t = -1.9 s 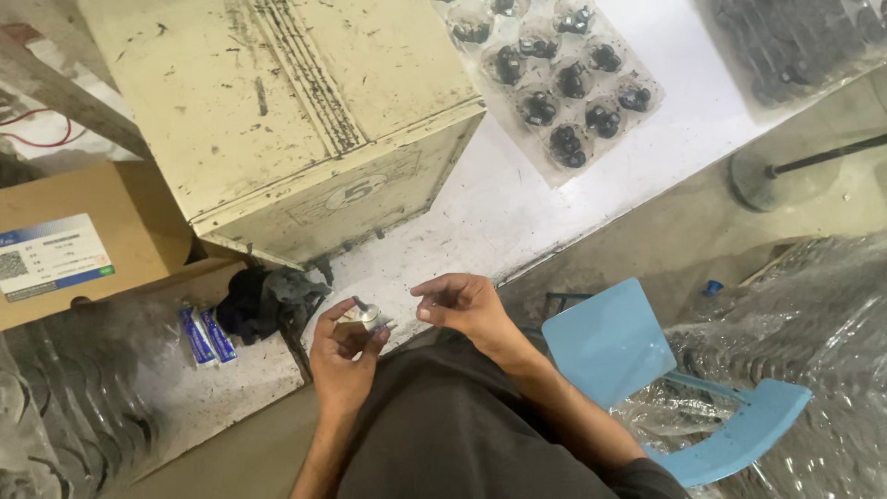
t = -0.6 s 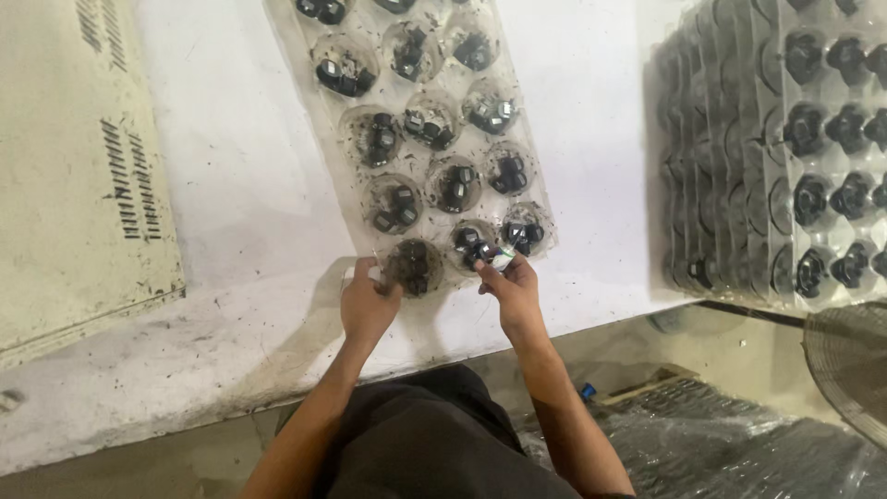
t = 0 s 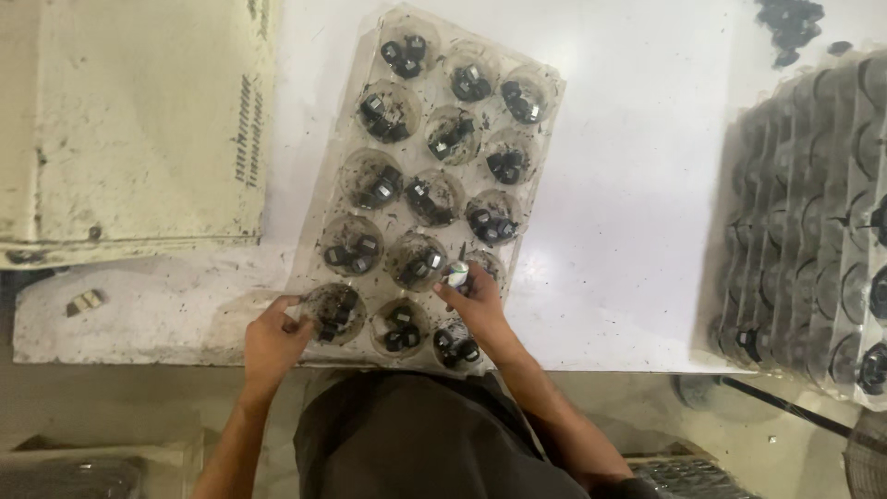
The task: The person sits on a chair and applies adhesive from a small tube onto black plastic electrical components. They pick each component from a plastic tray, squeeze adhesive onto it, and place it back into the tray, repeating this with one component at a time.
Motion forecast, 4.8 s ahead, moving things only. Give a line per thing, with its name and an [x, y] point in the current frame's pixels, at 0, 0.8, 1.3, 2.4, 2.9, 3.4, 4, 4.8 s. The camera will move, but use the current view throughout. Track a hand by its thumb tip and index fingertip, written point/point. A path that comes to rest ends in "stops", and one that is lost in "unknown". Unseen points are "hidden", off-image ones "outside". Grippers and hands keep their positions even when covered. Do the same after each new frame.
white adhesive tube with black nozzle: [457, 274] [434, 241] [478, 46] outside outside hidden hidden outside
clear plastic tray of black components: [431, 197] [407, 215] [412, 216] [456, 242] outside outside outside outside
left hand: [321, 306]/[305, 284] [322, 377]/[316, 377] [388, 357]/[368, 355] [286, 385]/[238, 351] outside outside outside outside
right hand: [433, 282]/[441, 274] [401, 236]/[417, 228] [436, 33]/[466, 29] [685, 13]/outside unknown

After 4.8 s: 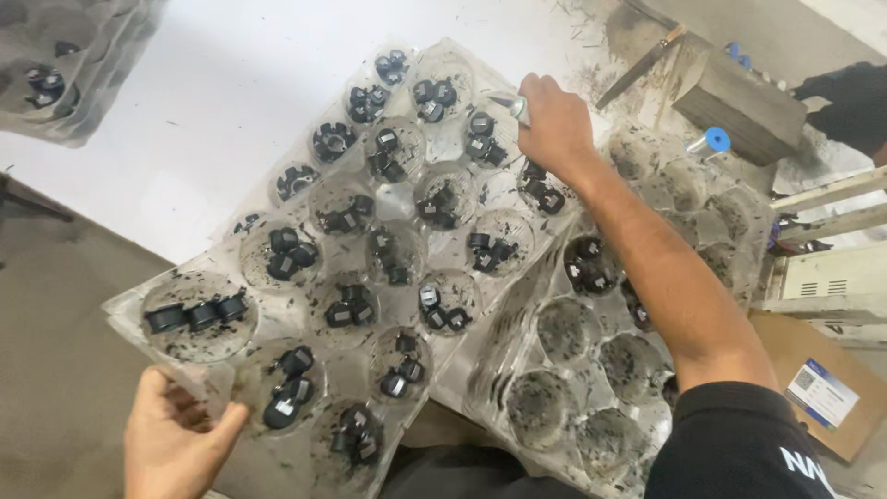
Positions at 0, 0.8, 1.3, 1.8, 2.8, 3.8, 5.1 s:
white adhesive tube with black nozzle: [518, 108] [528, 140] [630, 383] [686, 475] outside stops
clear plastic tray of black components: [388, 249] [411, 236] stops
round black electrical component: hidden hidden hidden [485, 268] [669, 481] [669, 481] outside
left hand: [245, 395]/[206, 364] [336, 348]/[294, 316] [460, 298]/[475, 266] [491, 280]/[509, 250] outside/[692, 456] outside/[687, 457] outside/[678, 485]
right hand: [512, 111]/[521, 87] [511, 128]/[524, 118] [601, 388]/[612, 377] [689, 487]/[698, 457] outside outside outside

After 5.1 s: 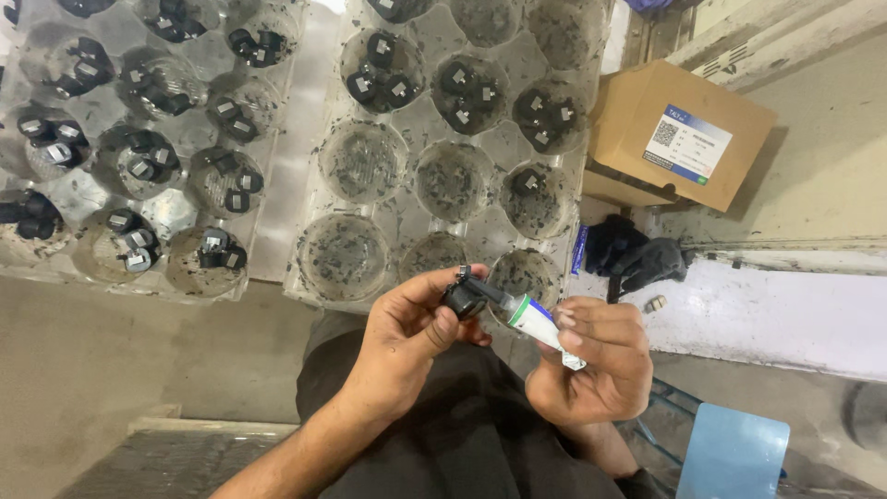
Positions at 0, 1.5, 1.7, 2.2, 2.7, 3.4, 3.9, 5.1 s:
white adhesive tube with black nozzle: [534, 322] [512, 274] [469, 280] [436, 286] [344, 308] [312, 305] [307, 300] [305, 281]
round black electrical component: [466, 295] [357, 142] stops
round black electrical component: [227, 112] [227, 112] [231, 110] [198, 78] [245, 227] [239, 237] [239, 229] [238, 237]
left hand: [450, 316]/[472, 276] [235, 136]/[226, 110] [247, 114]/[234, 98] [220, 86]/[218, 60] [259, 256]/[260, 194] [246, 263]/[250, 201] [252, 257]/[254, 194] [220, 253]/[282, 227]
right hand: [541, 331]/[576, 335] [534, 284]/[545, 267] [489, 291]/[503, 271] [453, 302]/[470, 281] [356, 317]/[378, 342] [322, 311]/[342, 331] [317, 307]/[334, 323] [316, 287]/[333, 310]

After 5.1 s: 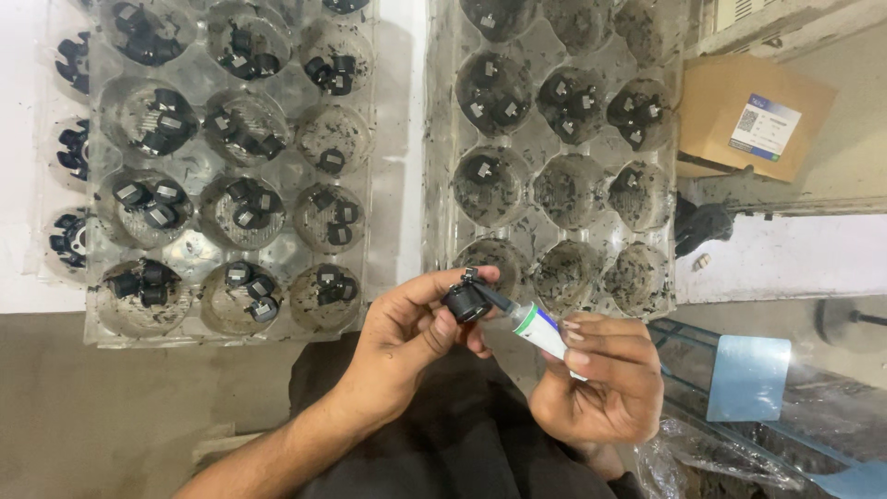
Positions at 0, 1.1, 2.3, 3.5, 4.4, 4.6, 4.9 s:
white adhesive tube with black nozzle: [538, 328] [694, 282] [643, 267] [643, 309] [666, 296] [648, 301] [647, 297]
round black electrical component: [467, 298] [500, 201] [507, 197] stops
round black electrical component: [331, 161] [331, 161] [428, 205] [555, 273] [565, 278] [579, 284] [578, 281]
left hand: [454, 316]/[482, 278] [482, 216]/[503, 182] [444, 218]/[405, 213] [556, 294]/[548, 243] [568, 303]/[554, 249] [578, 305]/[573, 257] [575, 303]/[573, 256]
right hand: [550, 332]/[581, 352] [715, 295]/[742, 304] [659, 278]/[678, 262] [658, 313]/[690, 314] [685, 305]/[722, 310] [663, 312]/[699, 313] [657, 297]/[697, 307]

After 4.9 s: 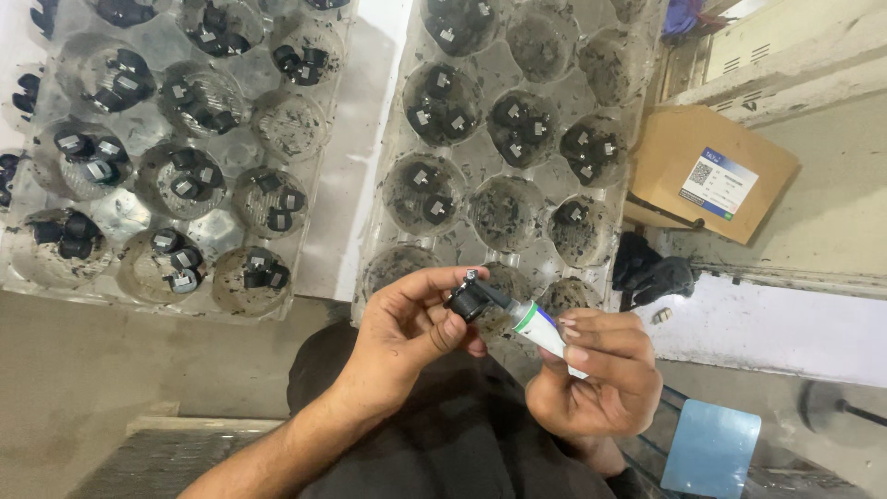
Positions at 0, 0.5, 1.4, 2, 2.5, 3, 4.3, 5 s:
white adhesive tube with black nozzle: [538, 327] [537, 336] [648, 319] [645, 318] [599, 306] [504, 316] [398, 350] [411, 357]
round black electrical component: [468, 298] [463, 308] [403, 204] [411, 210] stops
round black electrical component: [268, 182] [268, 182] [268, 182] [268, 182] [268, 185] [286, 175] [324, 286] [338, 290]
left hand: [465, 321]/[481, 275] [447, 325]/[475, 288] [411, 219]/[381, 202] [270, 122]/[254, 108] [291, 190]/[276, 170] [291, 200]/[267, 161] [327, 309]/[337, 256] [349, 317]/[354, 259]
right hand: [548, 329]/[582, 345] [547, 342]/[582, 351] [671, 335]/[697, 346] [668, 333]/[684, 335] [626, 324]/[627, 309] [522, 334]/[531, 313] [401, 358]/[431, 368] [411, 365]/[447, 374]

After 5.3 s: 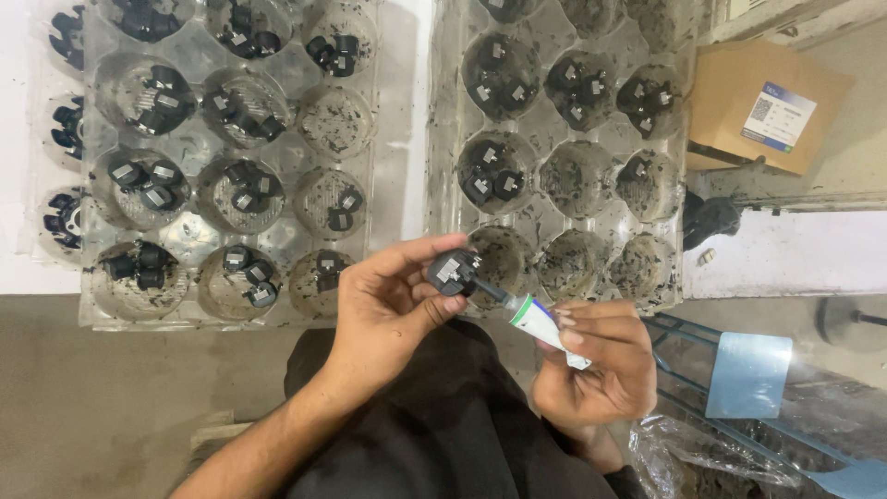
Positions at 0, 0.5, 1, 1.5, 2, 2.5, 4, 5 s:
white adhesive tube with black nozzle: [536, 320] [552, 326] [559, 323] [759, 336] [817, 351] [790, 302] [534, 281] [482, 343]
round black electrical component: [452, 272] [483, 296] [485, 292] [558, 214] [598, 191] [633, 172] stops
round black electrical component: [340, 219] [340, 219] [340, 219] [340, 219] [340, 219] hidden [185, 241] [395, 288]
left hand: [461, 302]/[458, 239] [481, 322]/[494, 273] [475, 311]/[493, 274] [555, 236]/[566, 194] [613, 211]/[629, 203] [584, 144]/[608, 122] [245, 239]/[177, 197] [394, 308]/[383, 255]
right hand: [539, 329]/[574, 332] [557, 331]/[594, 337] [568, 326]/[599, 334] [781, 354]/[803, 363] [834, 365]/[843, 372] [814, 315]/[829, 317] [557, 290]/[549, 265] [489, 349]/[517, 356]

